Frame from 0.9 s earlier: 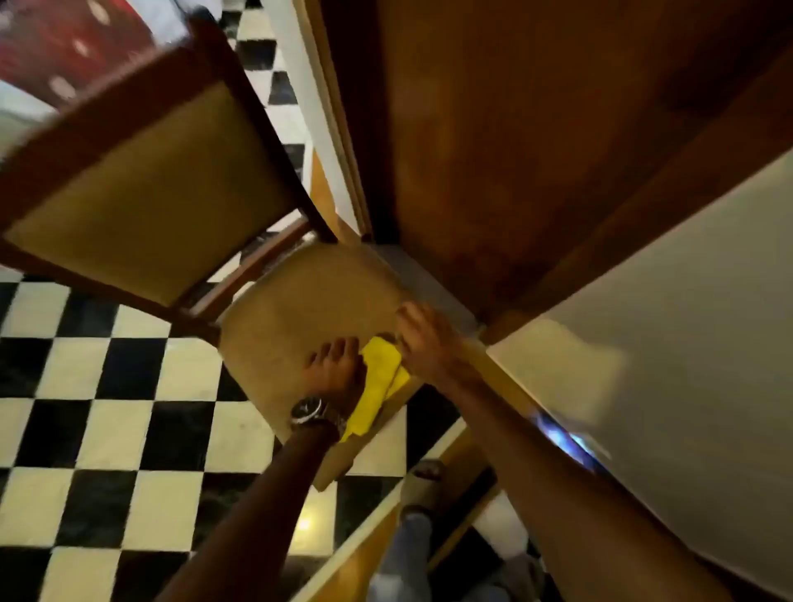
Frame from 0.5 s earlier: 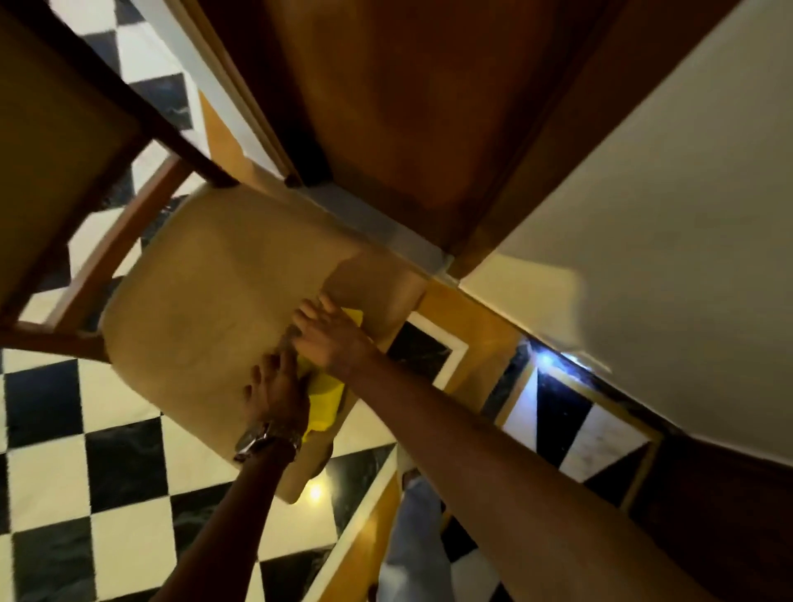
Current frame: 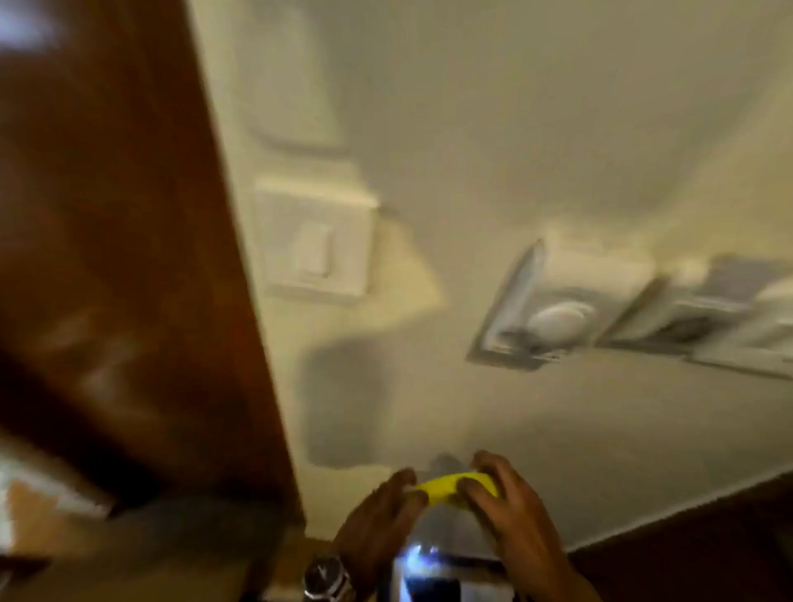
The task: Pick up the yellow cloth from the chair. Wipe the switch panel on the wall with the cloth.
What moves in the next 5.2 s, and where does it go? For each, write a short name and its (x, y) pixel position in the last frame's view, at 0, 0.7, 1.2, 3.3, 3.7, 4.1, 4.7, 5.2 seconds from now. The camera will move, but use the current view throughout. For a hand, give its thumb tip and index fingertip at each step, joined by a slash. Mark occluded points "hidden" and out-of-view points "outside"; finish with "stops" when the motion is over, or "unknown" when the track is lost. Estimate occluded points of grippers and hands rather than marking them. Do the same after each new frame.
yellow cloth: (451, 485) (685, 370) (657, 354) (712, 338) (744, 338) (748, 350) (736, 356) (734, 338)
left hand: (420, 492)/(428, 476) outside outside outside outside outside outside outside
right hand: (459, 500)/(461, 463) (656, 376)/(701, 330) (599, 355)/(676, 318) (607, 320)/(675, 285) (623, 317)/(712, 285) (652, 331)/(709, 284) (642, 330)/(727, 298) (664, 312)/(754, 294)

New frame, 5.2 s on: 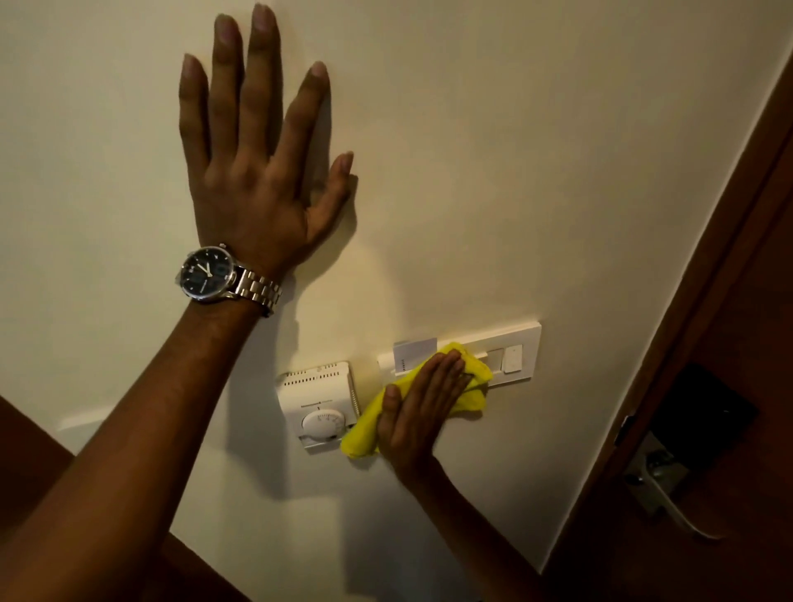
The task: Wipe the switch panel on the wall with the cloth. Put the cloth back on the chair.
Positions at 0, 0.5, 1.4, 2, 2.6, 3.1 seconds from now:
yellow cloth: (414, 395) (412, 395) (414, 400) (405, 400) (409, 424) (313, 593)
left hand: (334, 140)/(299, 55) (334, 140)/(301, 51) (327, 135)/(296, 50) (335, 140)/(303, 53) (391, 488)/(365, 498) outside
right hand: (397, 380)/(443, 349) (393, 381)/(436, 351) (402, 382)/(445, 348) (384, 385)/(443, 349) (420, 402)/(424, 378) (310, 585)/(317, 529)

